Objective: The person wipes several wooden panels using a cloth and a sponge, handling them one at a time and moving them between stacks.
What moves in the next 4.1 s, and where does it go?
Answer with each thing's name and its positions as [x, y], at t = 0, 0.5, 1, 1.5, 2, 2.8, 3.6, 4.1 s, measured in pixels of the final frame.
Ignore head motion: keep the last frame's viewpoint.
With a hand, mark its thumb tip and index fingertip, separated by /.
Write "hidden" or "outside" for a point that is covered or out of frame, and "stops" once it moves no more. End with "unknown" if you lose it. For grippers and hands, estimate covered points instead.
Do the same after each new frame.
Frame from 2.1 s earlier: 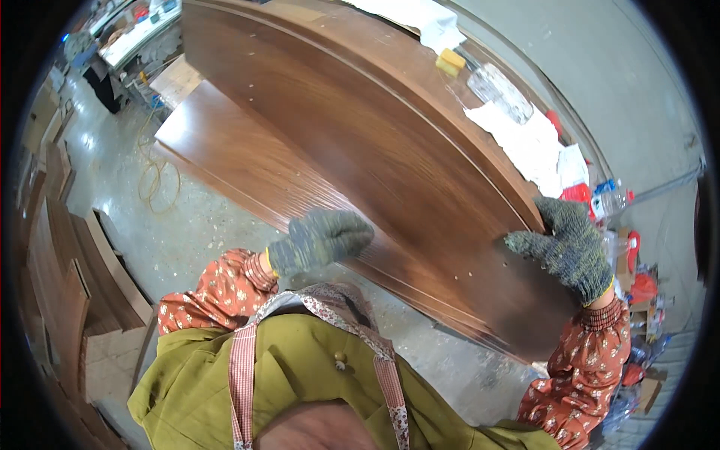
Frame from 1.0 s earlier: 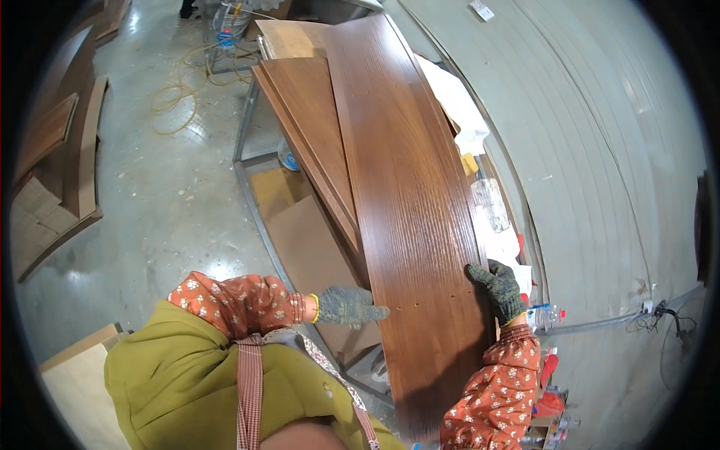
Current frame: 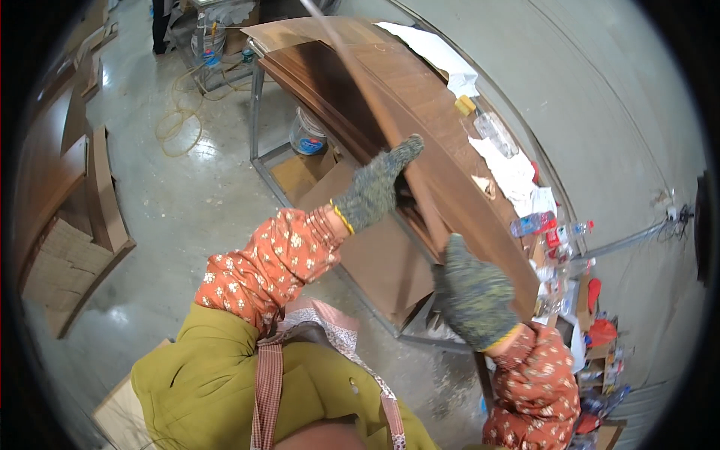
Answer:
long brown wooden panel: [399, 146] [360, 195] [302, 159] [267, 151] [233, 168] [177, 162] [47, 226] [29, 239]
left hand: [398, 185]/[408, 165] [321, 176]/[331, 169] [233, 181]/[256, 178] [138, 270]/[147, 254] [217, 218]/[217, 223] [144, 214]/[149, 205] [42, 257]/[43, 251] [38, 263]/[40, 263]
right hand: [441, 276]/[451, 244] [424, 317]/[447, 299] [290, 265]/[297, 237] [199, 230]/[206, 234] [361, 65]/[360, 61] [312, 31]/[306, 26] [102, 102]/[119, 97] [54, 170]/[67, 168]

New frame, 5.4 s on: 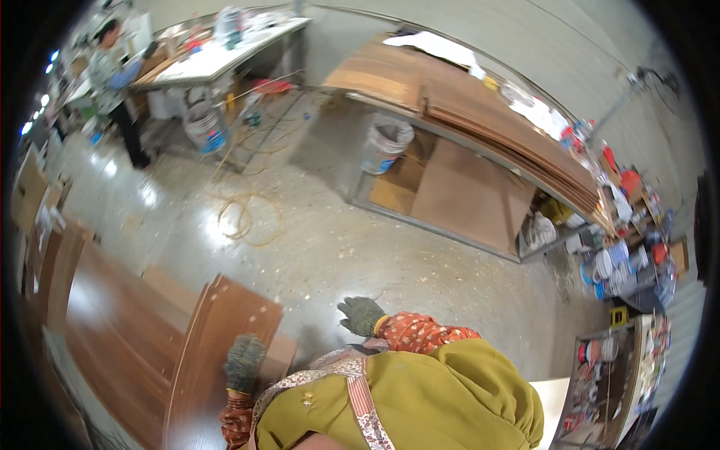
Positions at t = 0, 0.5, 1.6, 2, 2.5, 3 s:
long brown wooden panel: [512, 135] [512, 135] [520, 156] [535, 171] [521, 183] [521, 183]
crumpled beige cloth: [538, 132] [538, 132] [538, 132] [538, 132] [524, 131] [561, 166]
left hand: [254, 345]/[256, 347] [412, 241]/[408, 237] [483, 143]/[486, 128] [526, 137]/[521, 129] [521, 138]/[515, 135] [558, 179]/[558, 172]
right hand: [343, 323]/[341, 307] [449, 301]/[450, 299] [566, 191]/[572, 192] [590, 209]/[594, 211] [575, 189]/[577, 180] [549, 158]/[546, 148]

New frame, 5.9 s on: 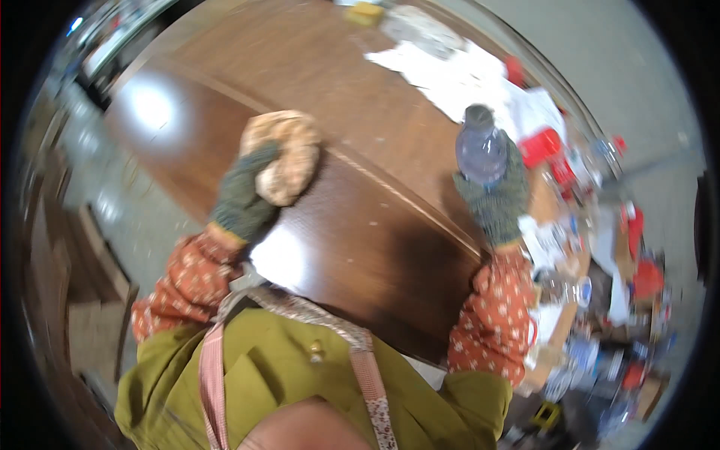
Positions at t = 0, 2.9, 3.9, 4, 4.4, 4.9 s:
crumpled beige cloth: [283, 152] [98, 169] [99, 130] [116, 142] [123, 136] [130, 125]
small plastic bottle with blue label: [480, 148] [404, 113] stops
left hand: [269, 169]/[273, 138] [120, 172]/[122, 161] [111, 133]/[111, 125] [135, 150]/[136, 140] [142, 147]/[145, 132] [150, 137]/[154, 126]
right hand: [462, 171]/[499, 136] [225, 128]/[232, 98] [221, 130]/[228, 97] [224, 125]/[233, 94] [227, 126]/[235, 96] [227, 120]/[234, 97]

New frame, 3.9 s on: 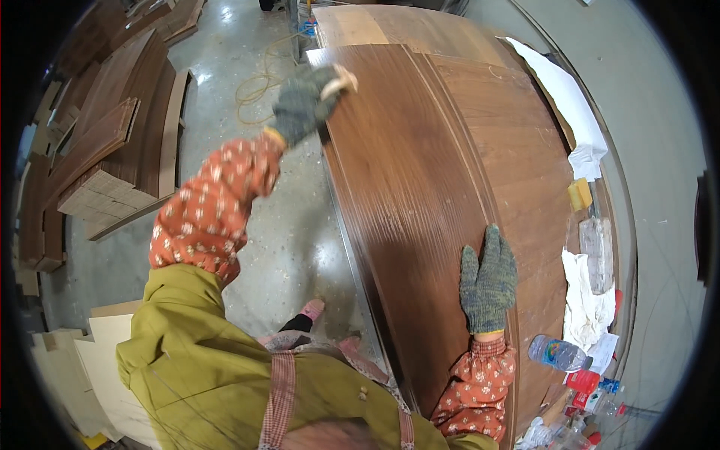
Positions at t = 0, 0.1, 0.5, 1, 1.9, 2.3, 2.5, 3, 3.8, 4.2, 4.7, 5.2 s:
crumpled beige cloth: [339, 82] [371, 150] [385, 155] [406, 157] [382, 110] [401, 135] [406, 147] [413, 203] [404, 62] [350, 45] [368, 134] [368, 139]
left hand: [340, 95]/[346, 86] [369, 167]/[382, 161] [379, 174]/[402, 168] [402, 181]/[419, 177] [380, 123]/[393, 112] [392, 148]/[409, 143] [390, 164]/[414, 152] [395, 212]/[417, 208] [402, 74]/[407, 73] [345, 52]/[351, 45] [363, 146]/[374, 123] [353, 145]/[363, 134]
right hand: [468, 252]/[495, 228] [471, 247]/[497, 225] [471, 249]/[496, 228] [478, 248]/[497, 231] [412, 213]/[419, 216] [409, 210]/[430, 231] [421, 224]/[431, 248] [504, 293]/[519, 291] [502, 298]/[516, 297] [481, 256]/[499, 244] [444, 150]/[469, 145] [471, 170]/[493, 175]

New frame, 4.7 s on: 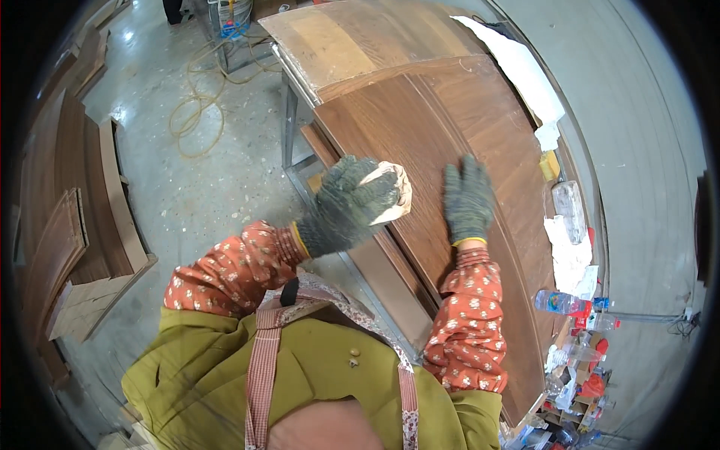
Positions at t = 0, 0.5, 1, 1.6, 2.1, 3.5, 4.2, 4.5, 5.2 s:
crumpled beige cloth: [390, 191] [393, 198] [367, 168] [443, 316] [453, 305] [533, 304] [312, 100] [432, 265] [420, 245]
small plastic bottle with blue label: [560, 303] [560, 303] [560, 303] [560, 303] [560, 303] [562, 249] [550, 274] stops
left hand: [385, 201]/[398, 182] [378, 205]/[388, 194] [355, 188]/[380, 165] [427, 333]/[444, 329] [452, 308]/[459, 287] [530, 320]/[533, 299] [323, 118]/[323, 95] [416, 254]/[432, 241] [418, 258]/[437, 240]
right hand: [447, 173]/[464, 160] [471, 186]/[487, 181] [468, 185]/[486, 179] [465, 212]/[481, 189] [539, 301]/[561, 304] [551, 233]/[564, 229] [536, 285]/[542, 279] [525, 302]/[524, 295] [522, 300]/[524, 291]

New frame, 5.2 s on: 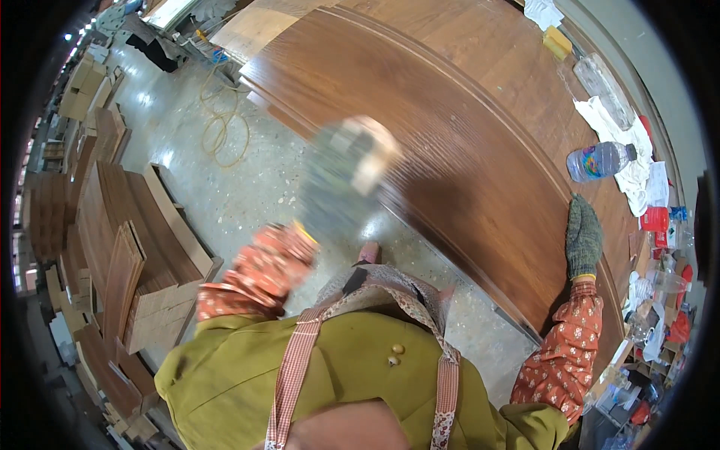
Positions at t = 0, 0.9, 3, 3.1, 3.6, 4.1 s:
crumpled beige cloth: [375, 152] [540, 334] [591, 382] [590, 362] [603, 372] [447, 401]
left hand: [382, 167]/[391, 140] [527, 338]/[551, 325] [583, 386]/[594, 381] [584, 366]/[595, 362] [591, 380]/[603, 372] [437, 413]/[434, 395]
right hand: [574, 207]/[576, 196] [604, 304]/[615, 286] [607, 368]/[615, 356] [598, 375]/[603, 364] [595, 378]/[599, 369] [610, 319]/[629, 306]

